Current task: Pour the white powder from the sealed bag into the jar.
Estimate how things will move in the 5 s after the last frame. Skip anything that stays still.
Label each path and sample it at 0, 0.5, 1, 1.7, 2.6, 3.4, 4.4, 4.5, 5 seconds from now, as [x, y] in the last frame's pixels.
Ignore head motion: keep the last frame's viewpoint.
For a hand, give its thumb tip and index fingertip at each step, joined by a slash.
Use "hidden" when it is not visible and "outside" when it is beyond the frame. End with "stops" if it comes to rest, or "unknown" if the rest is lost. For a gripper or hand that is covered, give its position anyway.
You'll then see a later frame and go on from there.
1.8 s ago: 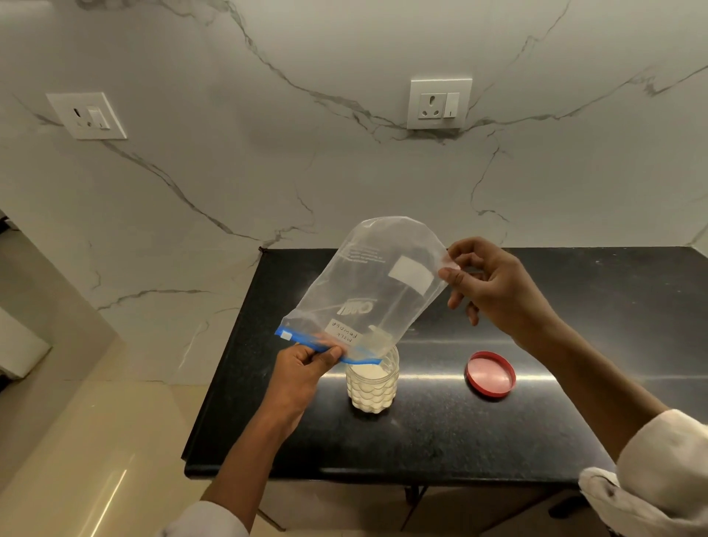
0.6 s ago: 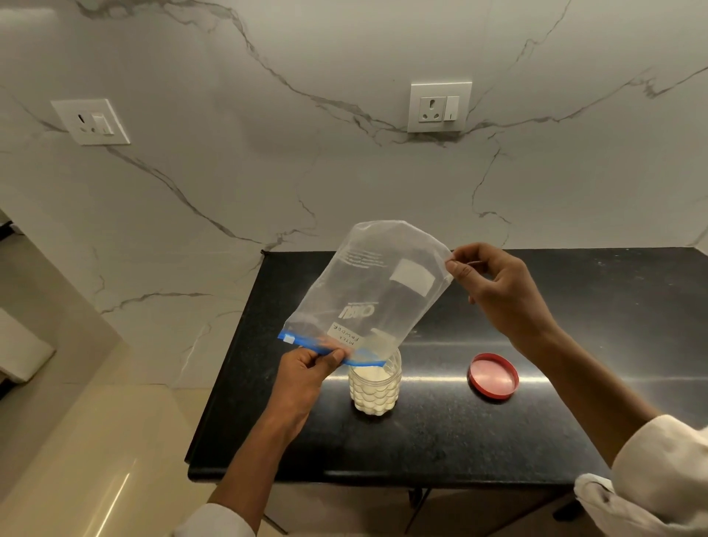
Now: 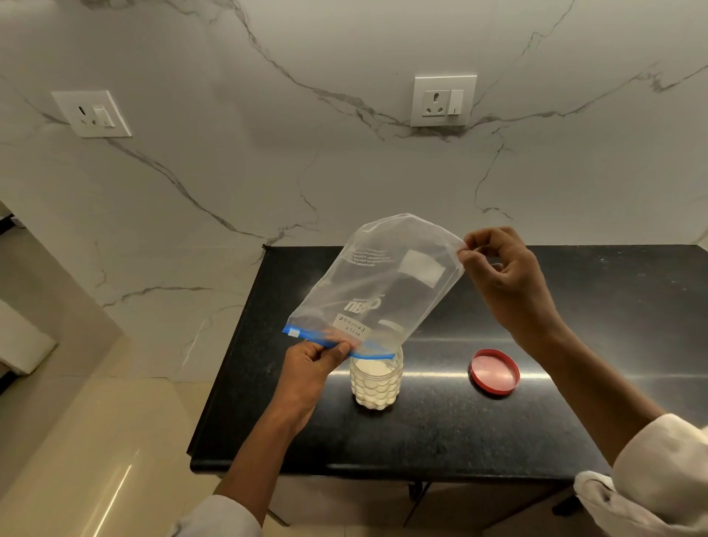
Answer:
right hand: [459, 249]/[461, 250] [455, 252]/[455, 250] [450, 255]/[451, 253] [451, 254]/[450, 253] [437, 270]/[447, 238] [453, 246]/[452, 245] [458, 247]/[456, 247] [450, 255]/[449, 257] [452, 258]/[448, 259]

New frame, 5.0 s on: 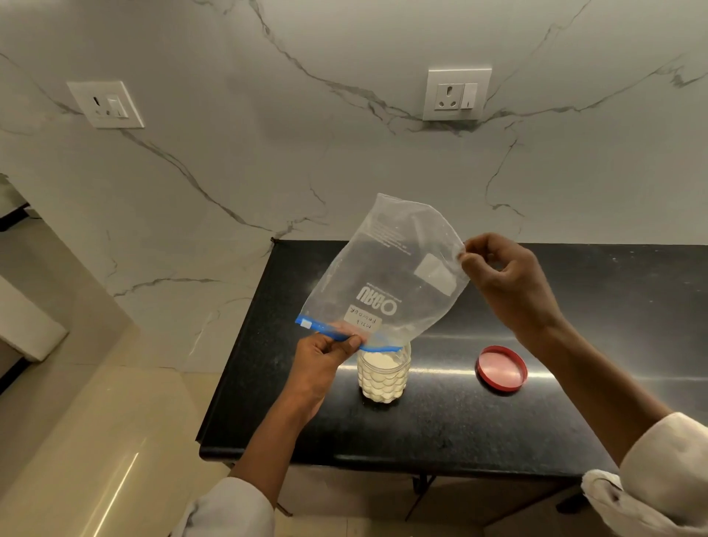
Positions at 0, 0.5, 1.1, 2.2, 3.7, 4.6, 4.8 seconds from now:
clear plastic bag with blue zipper: [387, 275] [387, 274] [390, 273] [390, 274] [423, 286] [403, 275] [421, 280]
left hand: [356, 340]/[360, 332] [358, 339]/[362, 332] [359, 340]/[364, 333] [360, 340]/[363, 333] [369, 326]/[368, 320] [362, 333]/[366, 329] [360, 318]/[363, 315]
right hand: [465, 252]/[461, 253] [465, 250]/[464, 251] [467, 259]/[466, 257] [461, 239]/[457, 241] [514, 269]/[511, 267] [486, 241]/[483, 237] [518, 274]/[512, 275]

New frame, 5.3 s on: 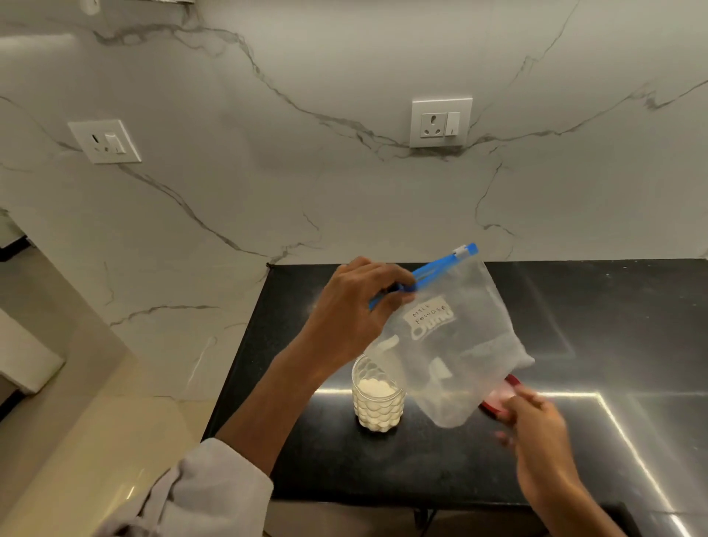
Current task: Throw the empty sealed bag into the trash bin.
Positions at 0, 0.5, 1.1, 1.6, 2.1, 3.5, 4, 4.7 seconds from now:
clear plastic bag with blue zipper: [448, 335] [431, 315] [403, 289] [401, 302] [442, 297] [416, 316] [410, 339] [407, 329]
left hand: [413, 297]/[412, 282] [410, 266]/[417, 247] [416, 243]/[412, 234] [449, 240]/[445, 233] [387, 238]/[382, 234] [370, 305]/[375, 297] [357, 304]/[368, 300] [360, 309]/[352, 291]
right hand: [505, 396]/[507, 386] [483, 232]/[471, 219] [475, 233]/[472, 233] [459, 232]/[456, 231] [529, 223]/[522, 222] [465, 307]/[446, 292] [473, 316]/[452, 318] [434, 319]/[437, 287]

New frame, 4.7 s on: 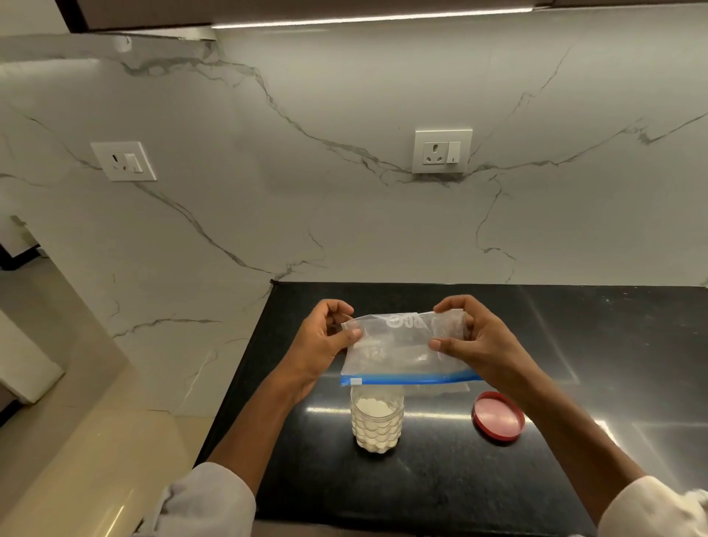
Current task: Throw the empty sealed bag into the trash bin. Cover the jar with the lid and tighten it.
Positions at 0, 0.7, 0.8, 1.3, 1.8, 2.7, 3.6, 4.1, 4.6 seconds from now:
clear plastic bag with blue zipper: [406, 350] [402, 306] [378, 318] [317, 360] [179, 420] [202, 467] [261, 476] stops
left hand: [361, 329]/[353, 311] [371, 345]/[344, 308] [401, 352]/[366, 315] [310, 392]/[288, 356] [57, 459]/[68, 430] [116, 451]/[118, 463] [180, 447]/[187, 445] [153, 368]/[162, 367] [197, 367]/[197, 336]
right hand: [432, 341]/[436, 309] [435, 314]/[434, 304] [414, 329]/[414, 321] [312, 362]/[310, 335] [89, 427]/[87, 402] [156, 442]/[154, 445] [216, 456]/[226, 441] [166, 379]/[171, 375] [210, 380]/[235, 350]

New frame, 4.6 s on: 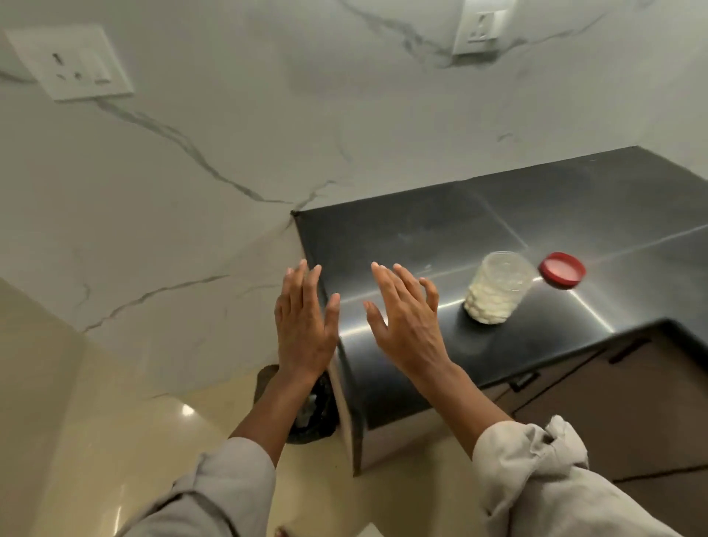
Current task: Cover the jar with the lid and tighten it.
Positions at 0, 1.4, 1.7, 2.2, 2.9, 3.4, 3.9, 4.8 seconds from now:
clear textured jar: [498, 288] [498, 256] [495, 255] [503, 263] [504, 265] [505, 270] stops
red round lid: [562, 269] [564, 265] [559, 268] [545, 263] [552, 251] [525, 241] [513, 250] [508, 253]
left hand: [336, 298]/[316, 269] [541, 260]/[495, 224] [538, 257]/[493, 224] [549, 266]/[502, 231] [553, 268]/[504, 233] [549, 267]/[508, 236] [550, 271]/[499, 243] [551, 268]/[507, 244]
right hand: [370, 302]/[379, 267] [558, 261]/[564, 239] [560, 268]/[575, 243] [547, 278]/[557, 237] [554, 270]/[563, 219] [532, 253]/[511, 214] [521, 262]/[496, 230] [518, 267]/[490, 244]

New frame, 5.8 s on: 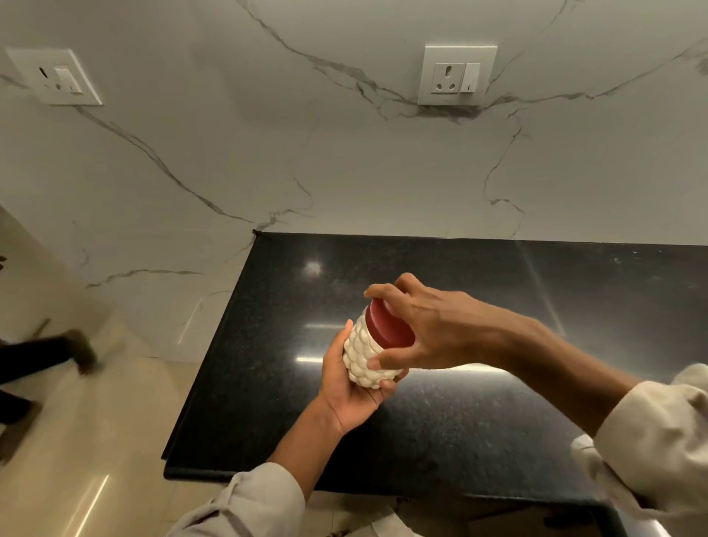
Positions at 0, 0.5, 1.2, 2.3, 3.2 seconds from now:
clear textured jar: [374, 347] [382, 343] [391, 345] [393, 339] [402, 329]
red round lid: [391, 322] [387, 314] [395, 315] [394, 309] [406, 300]
left hand: [361, 320]/[399, 331] [372, 329]/[411, 334] [378, 326]/[421, 343] [383, 324]/[424, 340] [372, 329]/[384, 318]
right hand: [375, 360]/[365, 286] [379, 352]/[364, 270] [361, 327]/[394, 287] [366, 331]/[378, 276] [383, 316]/[403, 268]

